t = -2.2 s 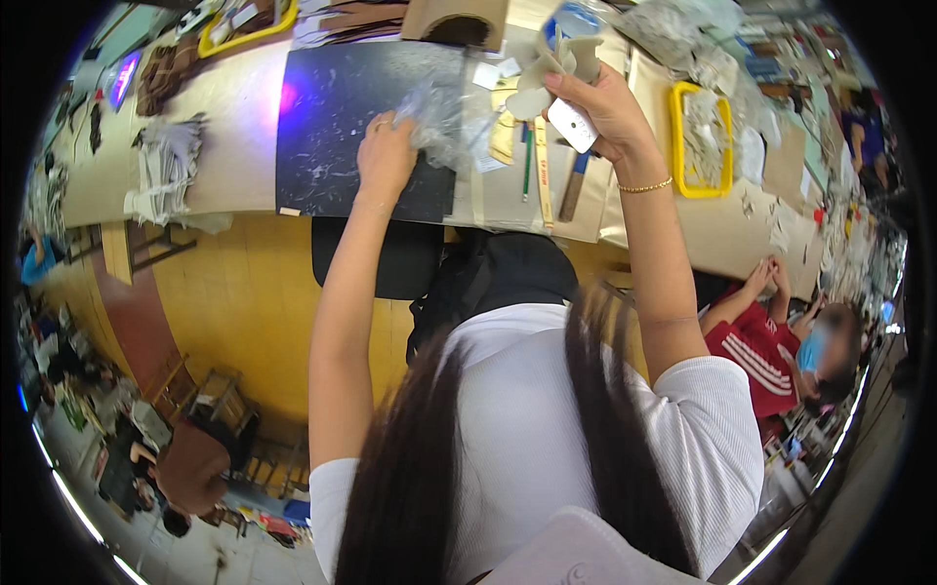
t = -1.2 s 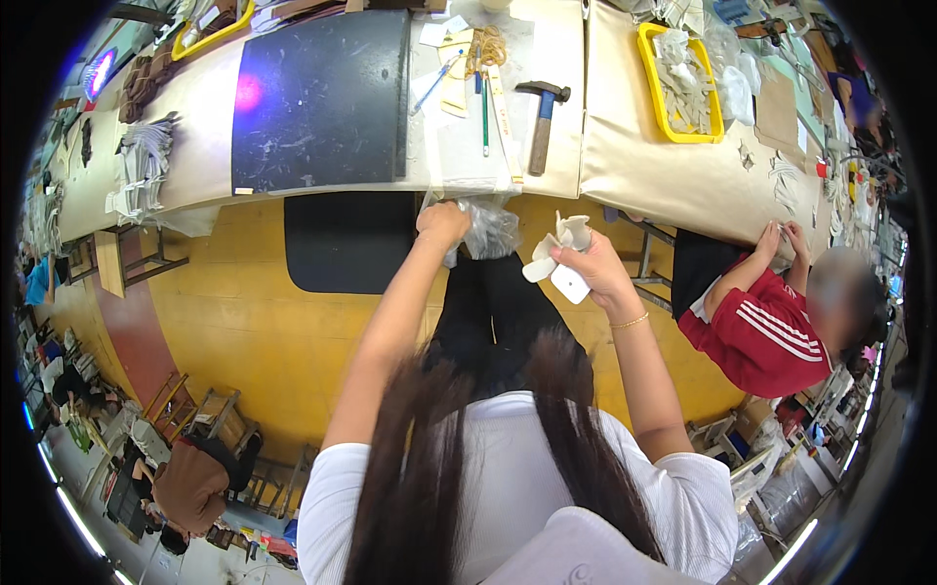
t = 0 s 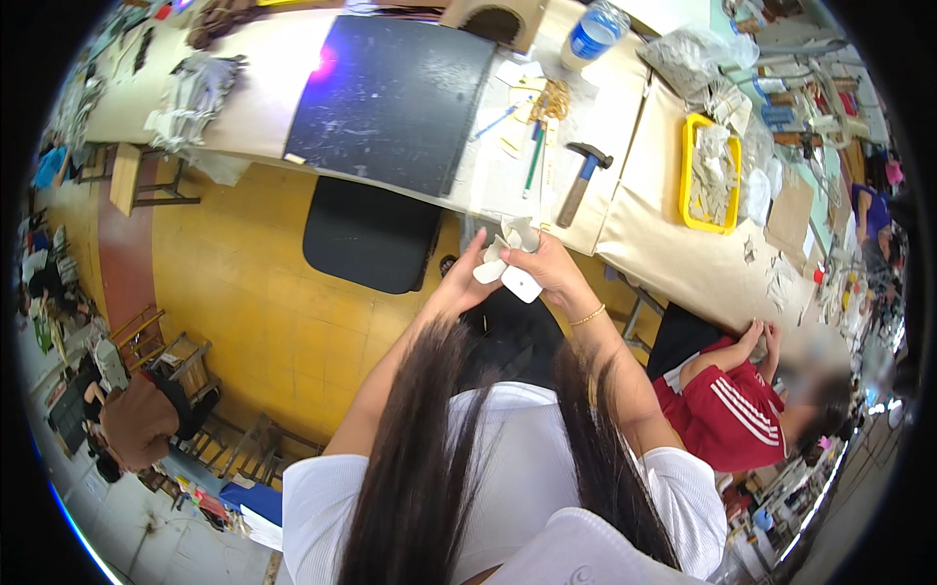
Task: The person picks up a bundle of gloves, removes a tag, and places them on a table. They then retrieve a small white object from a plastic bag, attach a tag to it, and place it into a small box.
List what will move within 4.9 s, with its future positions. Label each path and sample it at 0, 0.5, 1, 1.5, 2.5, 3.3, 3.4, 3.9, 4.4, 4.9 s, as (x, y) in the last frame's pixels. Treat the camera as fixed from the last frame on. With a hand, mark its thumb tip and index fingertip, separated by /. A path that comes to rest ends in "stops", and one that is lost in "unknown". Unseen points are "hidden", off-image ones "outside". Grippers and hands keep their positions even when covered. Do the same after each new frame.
bunch of small grey-beige leather pieces: (505, 246) (398, 264) (325, 212) (343, 153) (356, 143) (374, 168) (371, 179) (379, 187) (379, 188) (376, 177)
white paper tag with black dot: (521, 284) (426, 314) (406, 231) (381, 173) (382, 119) (391, 109) stops
left hand: (482, 232)/(508, 236) (399, 254)/(414, 233) (314, 201)/(320, 184) (346, 141)/(355, 132) (375, 129)/(368, 128) (372, 153)/(384, 155) (365, 159)/(381, 162) (351, 165)/(403, 173) (397, 183)/(402, 170) (378, 161)/(392, 158)
right hand: (502, 253)/(498, 237) (400, 294)/(398, 271) (380, 196)/(381, 187) (368, 144)/(377, 145) (418, 74)/(421, 71) (382, 145)/(378, 136) (381, 155)/(373, 142) (384, 182)/(372, 157) (367, 139)/(382, 140) (388, 140)/(395, 141)

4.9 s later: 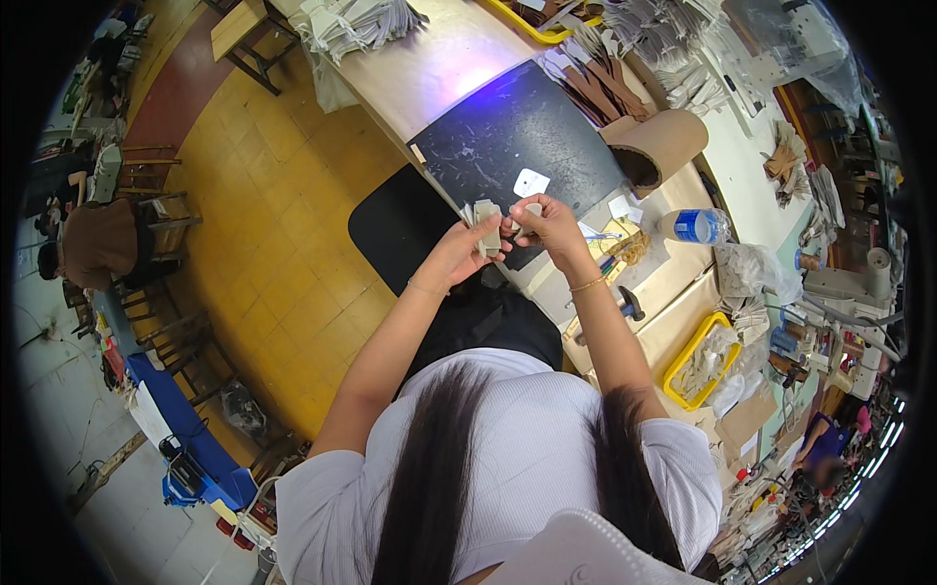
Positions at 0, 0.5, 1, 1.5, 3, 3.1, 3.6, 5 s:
bunch of small grey-beige leather pieces: (485, 227) (482, 229) (463, 221) (472, 227) (481, 276) stops
left hand: (496, 218)/(505, 221) (500, 227)/(501, 226) (479, 212)/(480, 211) (490, 224)/(490, 223) (499, 268)/(501, 247) (496, 280)/(496, 240) (497, 285)/(509, 275) (495, 280)/(505, 282)
right hand: (514, 207)/(516, 210) (503, 209)/(497, 215) (529, 202)/(524, 193) (522, 205)/(524, 210) (476, 257)/(482, 221) (475, 261)/(481, 220) (488, 269)/(485, 256) (504, 283)/(481, 248)

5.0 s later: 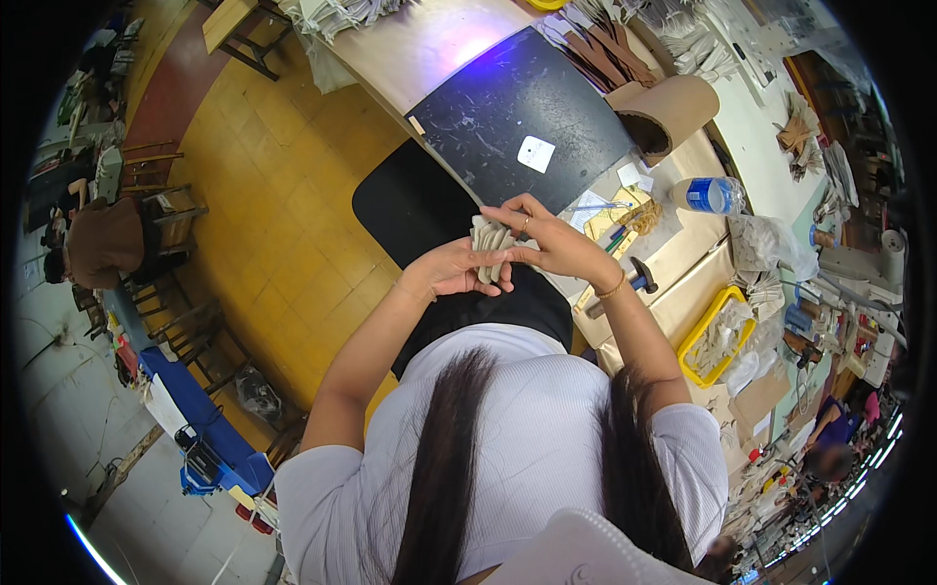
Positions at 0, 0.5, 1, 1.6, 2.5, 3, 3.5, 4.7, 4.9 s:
bunch of small grey-beige leather pieces: (489, 247) (489, 251) (494, 262) (491, 259) (481, 270) (481, 245) (477, 241) (491, 236) (486, 226)
white paper tag with black dot: (536, 154) (536, 154) (536, 154) (536, 154) (536, 154) (535, 154) (583, 166) (619, 177) (615, 182)
left hand: (500, 252)/(511, 254) (506, 265)/(510, 265) (511, 272)/(515, 271) (507, 260)/(516, 263) (484, 279)/(490, 281) (492, 243)/(500, 249) (487, 241)/(496, 243) (500, 231)/(513, 236) (494, 223)/(507, 227)
right hand: (509, 254)/(484, 218) (509, 240)/(488, 209) (496, 241)/(492, 235) (499, 264)/(479, 218) (495, 278)/(480, 255) (537, 159)/(559, 133) (592, 170)/(598, 167) (620, 178)/(633, 173) (622, 182)/(629, 173)

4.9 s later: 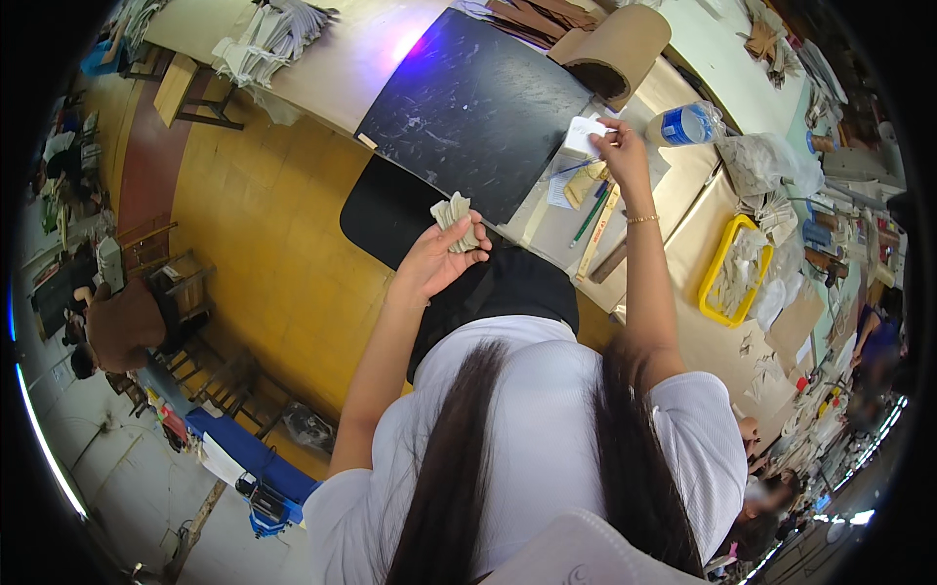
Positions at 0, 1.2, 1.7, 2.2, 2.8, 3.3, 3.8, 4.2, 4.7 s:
bunch of small grey-beige leather pieces: (455, 222) (441, 215) (443, 215) (434, 228) (417, 238) (426, 228) (422, 240) (424, 258) (472, 253)
white paper tag with black dot: (584, 137) (456, 211) (456, 217) (450, 224) (437, 233) (447, 218) (443, 233) (445, 258) (450, 258)
left hand: (462, 217)/(477, 217) (457, 215)/(471, 185) (471, 219)/(441, 163) (467, 231)/(408, 156) (455, 243)/(388, 168) (438, 241)/(430, 198) (437, 242)/(429, 214) (441, 273)/(422, 225) (443, 271)/(442, 242)
right hand: (591, 135)/(597, 125) (472, 206)/(475, 192) (472, 218)/(458, 205) (467, 237)/(444, 206) (448, 256)/(427, 209) (468, 242)/(447, 202) (462, 262)/(442, 210) (465, 272)/(444, 232) (465, 273)/(458, 238)

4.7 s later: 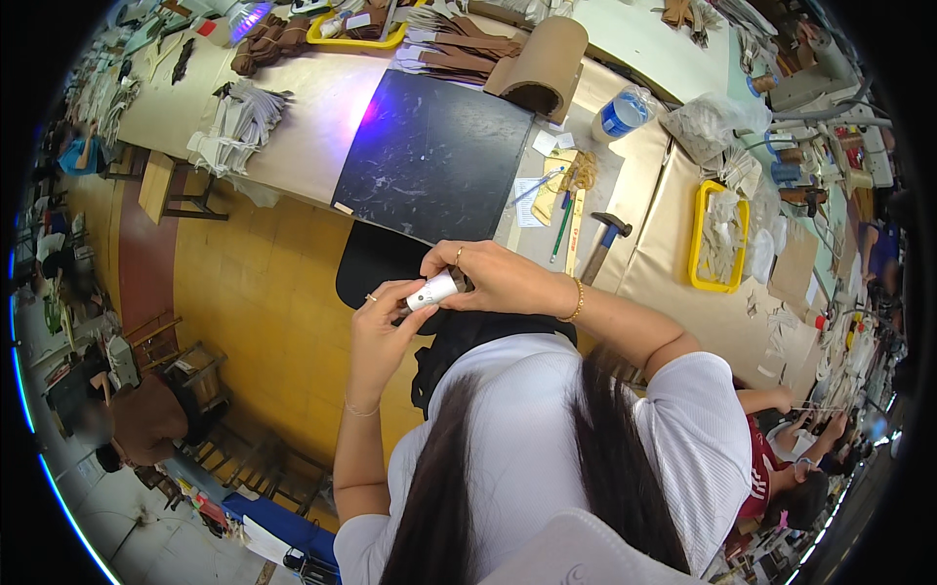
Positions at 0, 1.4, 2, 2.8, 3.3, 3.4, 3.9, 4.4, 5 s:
bunch of small grey-beige leather pieces: (451, 285) (441, 258) (449, 269) (434, 254) (350, 239) (355, 224) (408, 223) (395, 12) hidden
white paper tag with black dot: (430, 292) (428, 252) (436, 276) (428, 257) (342, 243) (356, 232) (400, 232) hidden hidden
rubber band: hidden (559, 169) (441, 265) (423, 226) (390, 218) (399, 208) (404, 228) hidden hidden
left hand: (430, 308)/(423, 282) (430, 265)/(443, 256) (443, 284)/(445, 274) (433, 271)/(433, 260) (352, 251)/(357, 240) (362, 237)/(360, 224) (411, 243)/(391, 222) (427, 291)/(403, 276) (468, 374)/(455, 350)
right hand: (448, 303)/(435, 274) (548, 168)/(550, 164) (447, 293)/(435, 260) (416, 275)/(401, 212) (440, 177)/(441, 142) (438, 169)/(447, 140) (405, 230)/(395, 193) (399, 35)/(403, 33) (483, 354)/(482, 344)

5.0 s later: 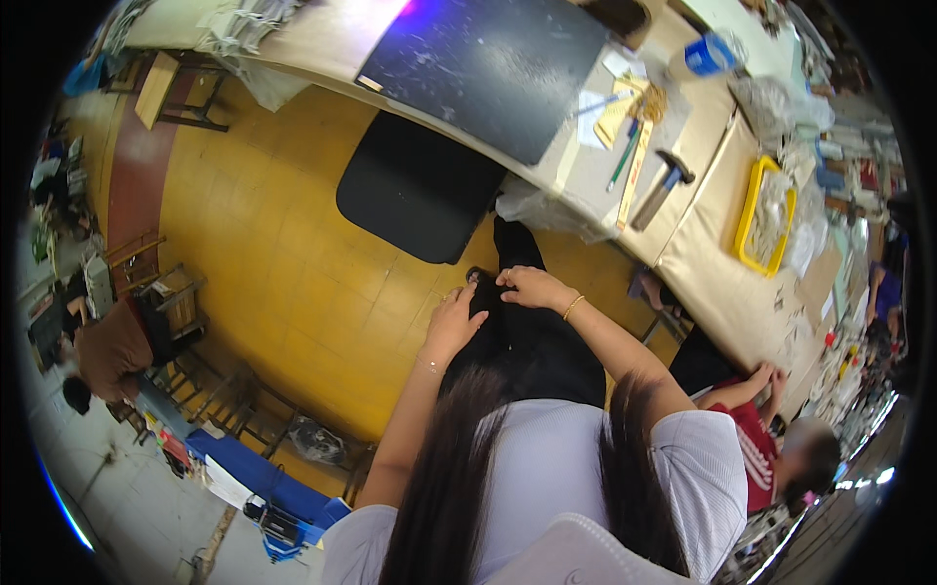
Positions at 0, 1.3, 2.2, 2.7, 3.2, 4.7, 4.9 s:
dark bottle with round lid: hidden (489, 242) (507, 206) (509, 207) hidden hidden hidden
left hand: (482, 314)/(470, 283) (457, 255)/(439, 232) (525, 230)/(518, 204) (541, 219)/(535, 202) (533, 226)/(529, 212) (506, 235)/(457, 207) (516, 242)/(482, 216)
right hand: (502, 292)/(502, 282) (513, 244)/(515, 251) (514, 263)/(518, 260) (485, 238)/(485, 235) (474, 237)/(479, 234) (589, 217)/(574, 218) (581, 225)/(558, 225)

